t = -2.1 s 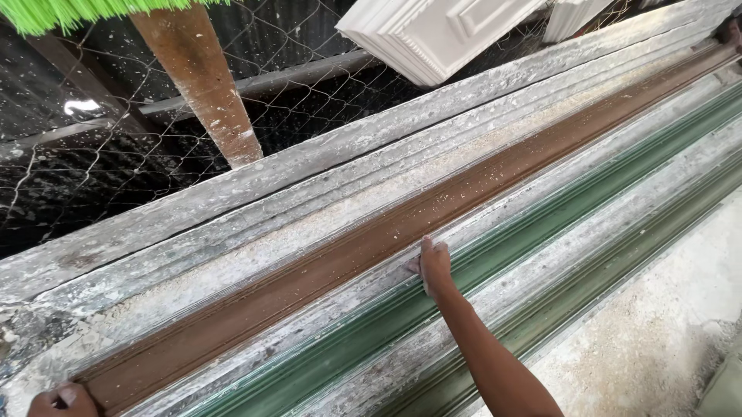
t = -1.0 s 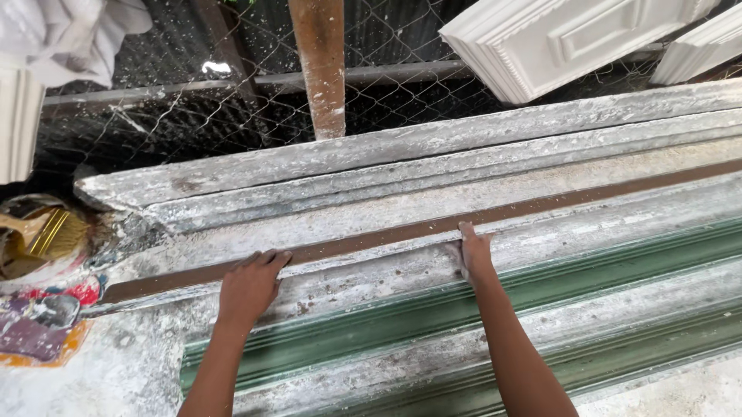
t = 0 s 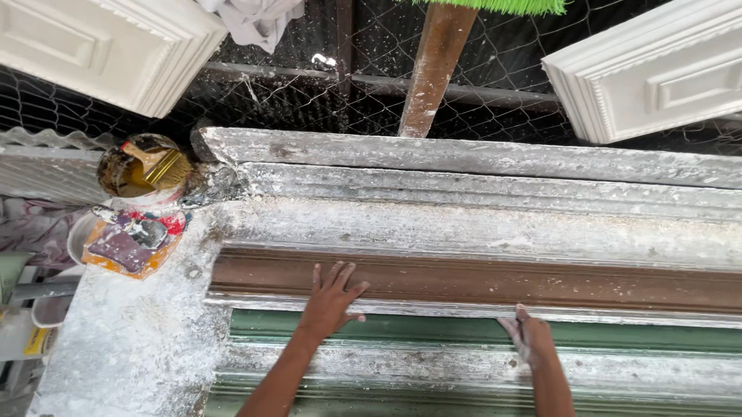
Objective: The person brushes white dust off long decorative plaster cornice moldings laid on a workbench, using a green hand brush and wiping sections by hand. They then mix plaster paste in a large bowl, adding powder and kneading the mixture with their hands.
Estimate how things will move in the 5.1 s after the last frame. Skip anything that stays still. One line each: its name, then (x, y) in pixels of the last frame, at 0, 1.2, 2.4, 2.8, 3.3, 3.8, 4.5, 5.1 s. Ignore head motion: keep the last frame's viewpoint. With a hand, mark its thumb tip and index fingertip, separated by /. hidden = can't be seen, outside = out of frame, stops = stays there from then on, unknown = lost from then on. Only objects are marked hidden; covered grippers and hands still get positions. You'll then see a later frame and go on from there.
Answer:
long brown cornice molding: (493, 283) (505, 273) stops
green hand brush: (501, 5) outside (290, 218) (276, 212) (421, 211) (515, 236) (390, 224) (394, 216)
left hand: (362, 318)/(365, 284) (339, 246)/(320, 217) (323, 213)/(318, 206) (300, 213)/(301, 215) (431, 221)/(411, 201) (509, 232)/(489, 208) (376, 226)/(359, 206) (378, 227)/(365, 202)
right hand: (520, 302)/(509, 314) outside (550, 321)/(546, 313) (601, 289)/(604, 276) (604, 269)/(610, 253) (560, 240)/(561, 224) (522, 271)/(520, 262) (497, 260)/(500, 250)

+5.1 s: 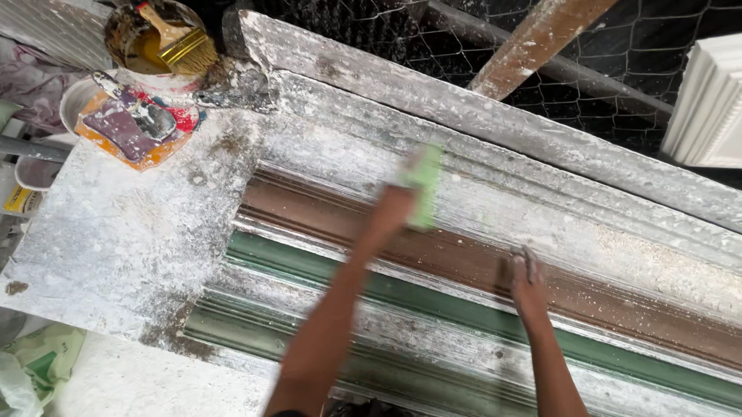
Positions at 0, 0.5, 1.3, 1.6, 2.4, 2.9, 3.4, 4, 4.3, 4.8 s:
green hand brush: (423, 185) (509, 274) (367, 232) (507, 340) (465, 353) (560, 415) (365, 343) (461, 360) (616, 411) (431, 298)
left hand: (408, 193)/(400, 162) (506, 267)/(507, 235) (362, 263)/(345, 225) (505, 350)/(488, 316) (447, 364)/(445, 334) (555, 416)/(547, 380) (368, 343)/(336, 319) (480, 365)/(461, 331) outside/(615, 381) (442, 294)/(414, 272)
right hand: (520, 262)/(524, 252) (530, 274)/(536, 264) (611, 356)/(616, 341) (553, 345)/(555, 338) (534, 388)/(546, 368) (571, 414)/(575, 402) outside outside outside/(679, 412) (668, 385)/(662, 370)

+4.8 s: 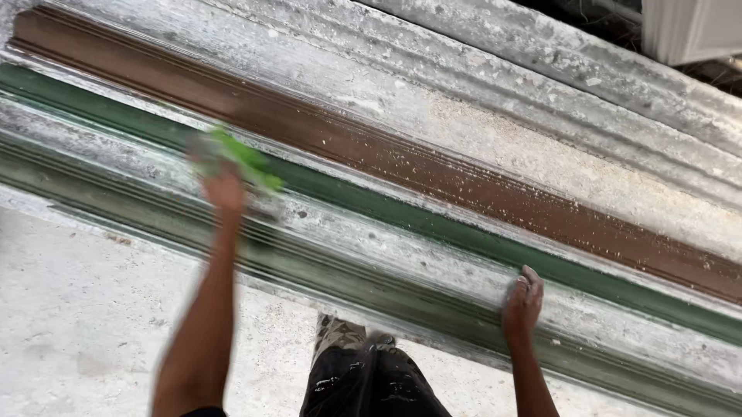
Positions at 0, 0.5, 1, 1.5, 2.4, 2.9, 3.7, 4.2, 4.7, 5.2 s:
green hand brush: (238, 160) (361, 135) (492, 205) (416, 156) (517, 163) (549, 165) (602, 224) (590, 247) (424, 214) (328, 225)
left hand: (248, 156)/(214, 128) (347, 164)/(350, 154) (472, 185)/(476, 157) (415, 133)/(407, 119) (503, 160)/(502, 130) (567, 187)/(555, 158) (591, 217)/(579, 196) (588, 241)/(580, 212) (442, 215)/(430, 197) (336, 224)/(330, 208)
right hand: (523, 281)/(525, 271) (579, 290)/(594, 287) (538, 228)/(554, 221) (539, 257)/(562, 253) (551, 266)/(571, 257) (644, 243)/(664, 230) (668, 235)/(673, 223) (618, 229)/(611, 213) (616, 283)/(619, 272) (640, 350)/(634, 364)

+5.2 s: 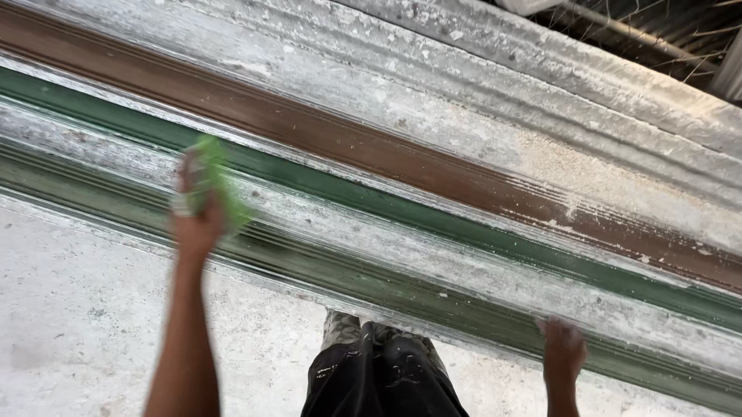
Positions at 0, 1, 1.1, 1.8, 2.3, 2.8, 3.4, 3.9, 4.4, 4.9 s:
green hand brush: (215, 185) (405, 289) (547, 358) (578, 302) (489, 240) (355, 166) (407, 127) (554, 177) (598, 204) (380, 110)
left hand: (219, 182)/(220, 170) (409, 307)/(405, 277) (531, 349)/(537, 321) (562, 299)/(555, 266) (488, 245)/(469, 217) (382, 172)/(357, 153) (415, 135)/(395, 113) (536, 174)/(529, 146) (591, 198)/(577, 167) (385, 103)/(354, 82)
right hand: (553, 312)/(551, 328) (546, 368)/(511, 368) (559, 359)/(522, 358) (606, 325)/(601, 312) (600, 304)/(606, 293) (639, 329)/(645, 320) (651, 319)/(651, 309) (664, 282)/(659, 275) (624, 236)/(637, 227) (633, 224)/(644, 212)

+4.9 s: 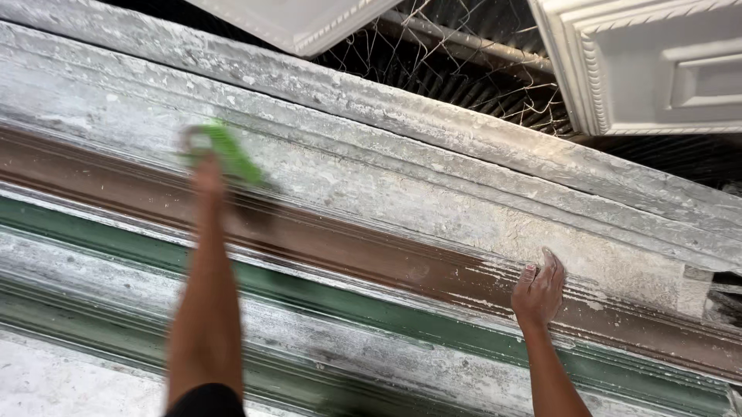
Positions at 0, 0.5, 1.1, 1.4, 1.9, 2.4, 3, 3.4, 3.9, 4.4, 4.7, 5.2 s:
green hand brush: (226, 153) (355, 181) (568, 246) (450, 213) (503, 216) (638, 318) (622, 323) (438, 289) (346, 295) (488, 314) (381, 365) (248, 321)
left hand: (225, 147)/(190, 125) (348, 191)/(330, 168) (552, 235)/(554, 202) (448, 211)/(421, 190) (489, 232)/(478, 204) (622, 299)/(622, 273) (614, 292)/(608, 270) (439, 293)/(415, 267) (371, 305)/(342, 277) (471, 334)/(461, 301) (414, 373)/(385, 341) (252, 333)/(257, 295)
right hand: (530, 264)/(545, 249) (528, 264)/(544, 248) (705, 330)/(711, 314) (688, 314)/(695, 297) (709, 308)/(711, 293) (663, 274)/(650, 260) (625, 268)/(615, 252) (656, 330)/(641, 322) (640, 346)/(637, 323) (643, 365)/(644, 351) (606, 416)/(605, 402) outside

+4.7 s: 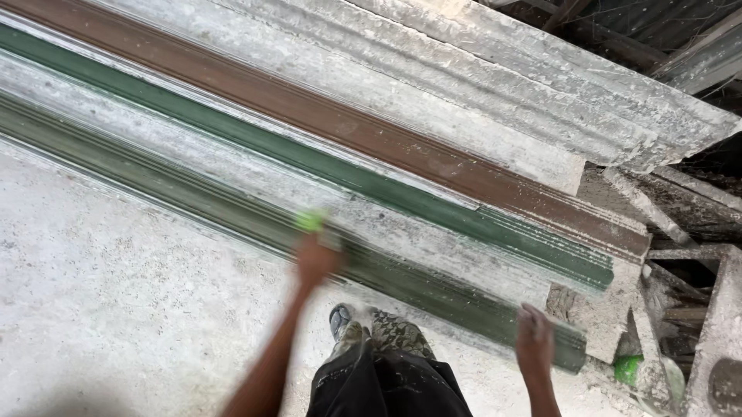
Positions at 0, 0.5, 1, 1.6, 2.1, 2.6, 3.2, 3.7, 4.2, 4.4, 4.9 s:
green hand brush: (315, 232) (198, 162) (505, 329) (525, 326) (447, 309) (452, 212) (550, 243) (608, 279) (550, 216) (631, 248) (569, 177)
left hand: (345, 245)/(322, 210) (199, 168)/(210, 146) (491, 326)/(497, 290) (527, 354)/(524, 319) (449, 313)/(420, 286) (443, 233)/(413, 201) (516, 252)/(517, 216) (596, 266)/(589, 234) (544, 213)/(530, 191) (617, 234)/(615, 208) (591, 179)/(578, 174)
right hand: (520, 313)/(523, 306) (539, 377)/(554, 367) (548, 360)/(561, 354) (579, 353)/(562, 330) (597, 349)/(578, 339) (612, 343)/(605, 328) (621, 278)/(599, 273) (620, 262)/(596, 267) (640, 277)/(628, 279) (648, 262)/(639, 265) (638, 243)/(626, 245)

